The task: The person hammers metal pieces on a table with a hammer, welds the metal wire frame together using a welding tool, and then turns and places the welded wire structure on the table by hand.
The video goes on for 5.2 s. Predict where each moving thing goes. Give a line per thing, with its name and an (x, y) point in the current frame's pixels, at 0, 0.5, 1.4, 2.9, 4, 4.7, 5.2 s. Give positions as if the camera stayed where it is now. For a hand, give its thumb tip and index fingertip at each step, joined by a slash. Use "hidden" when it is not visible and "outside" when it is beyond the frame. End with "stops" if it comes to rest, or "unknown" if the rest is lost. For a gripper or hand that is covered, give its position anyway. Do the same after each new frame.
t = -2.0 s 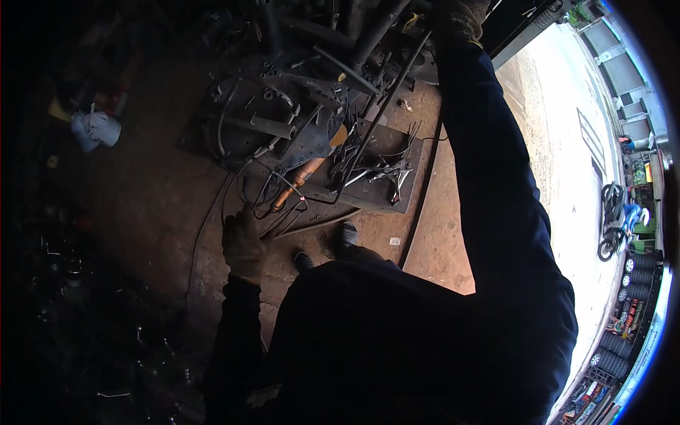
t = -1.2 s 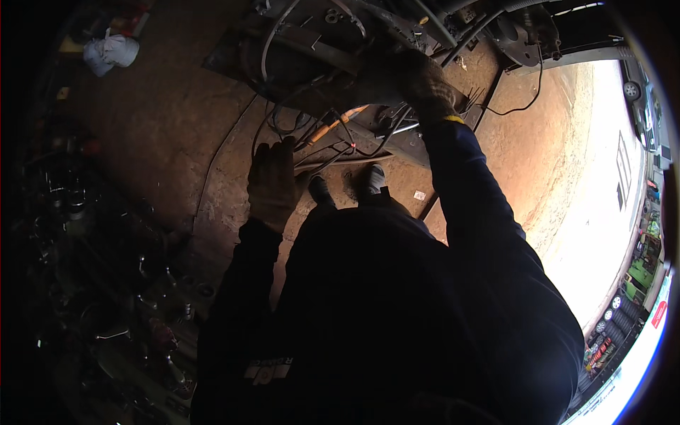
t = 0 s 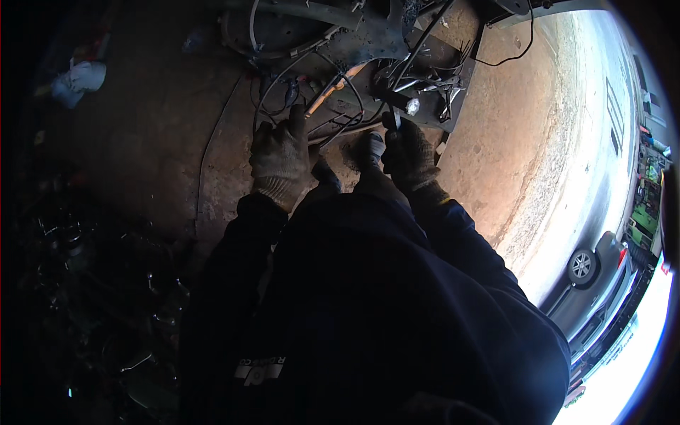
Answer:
metal hammer: (395, 108) (370, 79) (375, 86) (410, 38) (396, 51) (404, 61) (376, 64)
bent metal wire frame: (314, 99) (308, 95) (315, 102) (368, 80) (358, 94) (339, 89) (332, 89)
left hand: (301, 146)/(294, 108) (314, 145)/(290, 108) (316, 147)/(296, 115) (266, 83)/(253, 41) (340, 95)/(315, 77) (325, 115)/(289, 92) (318, 116)/(278, 82)
right hand: (390, 131)/(390, 122) (360, 122)/(359, 107) (353, 118)/(357, 115) (368, 95)/(372, 79) (362, 95)/(372, 90) (386, 86)/(385, 88) (371, 93)/(380, 94)

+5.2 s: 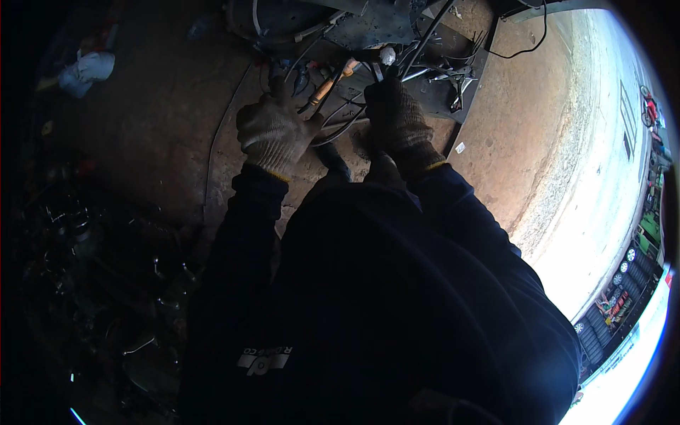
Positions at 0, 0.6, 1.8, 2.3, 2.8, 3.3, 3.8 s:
metal hammer: (375, 64) (369, 60) (381, 56) (389, 64) (371, 74) (364, 71) (356, 70)
bent metal wire frame: (331, 89) (320, 84) (321, 75) (320, 78) (316, 93) (313, 102) (310, 104)
left hand: (317, 117)/(277, 83) (304, 112)/(267, 65) (289, 96)/(287, 46) (292, 99)/(279, 51) (299, 116)/(266, 59) (309, 129)/(265, 84) (297, 128)/(260, 81)
right hand: (370, 93)/(379, 94) (369, 95)/(373, 89) (384, 93)/(385, 79) (381, 102)/(383, 93) (368, 114)/(369, 87) (359, 114)/(360, 93) (348, 124)/(347, 98)

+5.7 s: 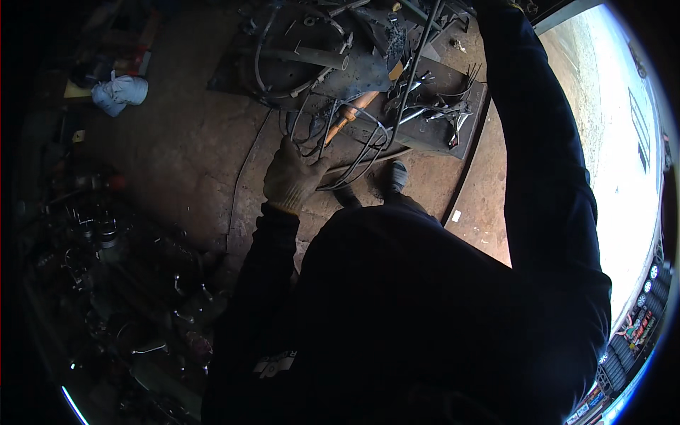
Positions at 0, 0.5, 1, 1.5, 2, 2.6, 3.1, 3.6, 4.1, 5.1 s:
bent metal wire frame: (338, 140) (345, 151) (340, 133) (328, 119) (325, 113) stops
welding electrode holder: hidden hidden (525, 110) (438, 157) (435, 168) (431, 164) (427, 161) stops
left hand: (328, 162)/(287, 141) (333, 174)/(300, 162) (325, 156)/(287, 144) (309, 132)/(279, 129) (309, 123)/(282, 131) (306, 116)/(278, 128) (304, 114)/(275, 129) (302, 114)/(275, 128) (303, 117)/(265, 112) (302, 116)/(275, 122)

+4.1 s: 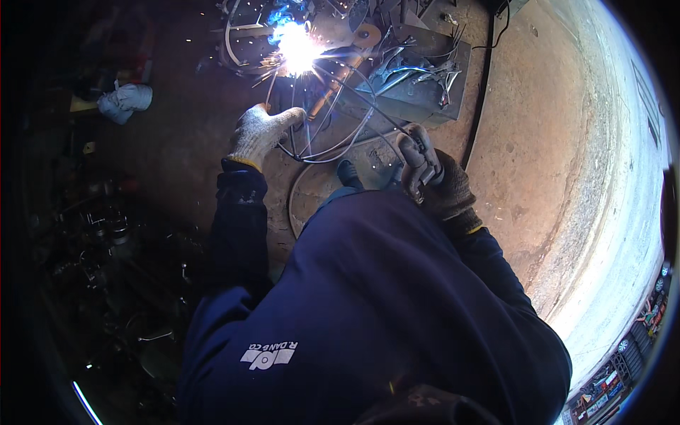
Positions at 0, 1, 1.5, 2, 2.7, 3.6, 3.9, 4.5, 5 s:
bent metal wire frame: (322, 108) (321, 107) (320, 108) (318, 107) (305, 106) (304, 106) (304, 106) (293, 95) (290, 92)
welding electrode holder: (420, 161) (421, 160) (420, 159) (435, 159) stops
left hand: (300, 115)/(262, 111) (299, 115)/(272, 121) (302, 116)/(275, 120) (304, 118)/(262, 109) (304, 119)/(259, 102) (298, 122)/(258, 100) (301, 121)/(260, 101) (291, 119)/(251, 92) (283, 119)/(250, 84)
right hand: (409, 179)/(419, 150) (410, 177)/(420, 157) (410, 175)/(415, 158) (419, 174)/(421, 158) (426, 175)/(434, 159) (440, 165)/(433, 161) (431, 172)/(434, 161) (429, 175)/(437, 162) (426, 173)/(436, 157)

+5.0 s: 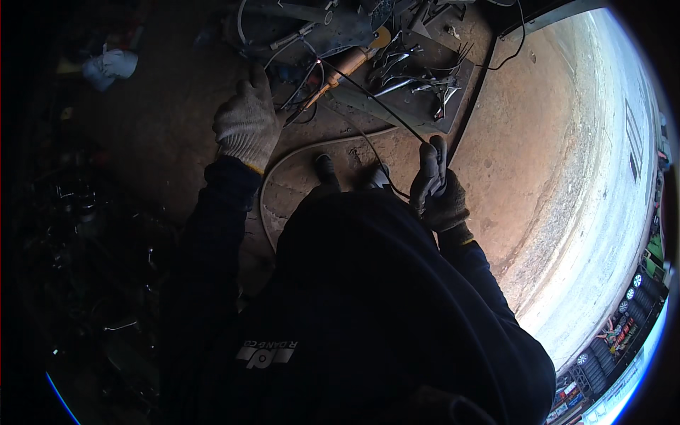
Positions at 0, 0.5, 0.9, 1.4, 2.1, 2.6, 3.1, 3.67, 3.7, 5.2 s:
bent metal wire frame: (294, 83) (292, 87) (295, 85) (295, 85) (292, 89) (296, 88) (297, 78) (304, 73) (304, 73) (299, 82)
welding electrode holder: (429, 173) (427, 173) (437, 176) (429, 172) (426, 171) (449, 168) (455, 162) (474, 164) (474, 165) hidden
right hand: (417, 185)/(428, 171) (407, 186)/(414, 167) (422, 182)/(425, 169) (424, 180)/(426, 167) (413, 186)/(423, 167) (426, 180)/(437, 167) (430, 173)/(441, 154) (442, 168)/(459, 153) (441, 169)/(457, 154) unknown

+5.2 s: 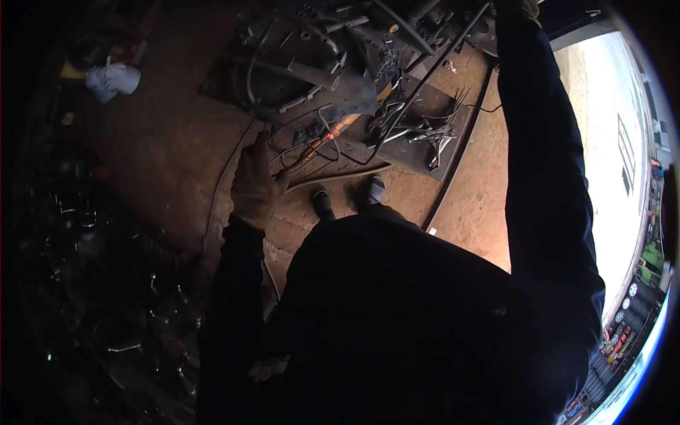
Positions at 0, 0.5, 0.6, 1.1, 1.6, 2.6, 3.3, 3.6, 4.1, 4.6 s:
metal hammer: hidden hidden hidden hidden (369, 58) (390, 95) (359, 116) (381, 108) (377, 116) (363, 119)
bent metal wire frame: (306, 145) (305, 138) (308, 139) (319, 142) (323, 152) (323, 153) (322, 154) (327, 153) stops
left hand: (282, 171)/(263, 131) (287, 165)/(269, 124) (291, 164)/(272, 122) (285, 141)/(282, 135) (288, 141)/(287, 137) (291, 145)/(288, 138) (294, 149)/(293, 140) (296, 152)/(296, 145) (300, 158)/(296, 153) (303, 158)/(299, 156)
right hand: outside (355, 125)/(351, 114) (312, 167)/(312, 161) (308, 157)/(302, 167) (367, 91)/(380, 83) (377, 133)/(378, 120) (364, 163)/(361, 146) (365, 167)/(365, 143) (347, 164)/(355, 145) (350, 177)/(352, 152)

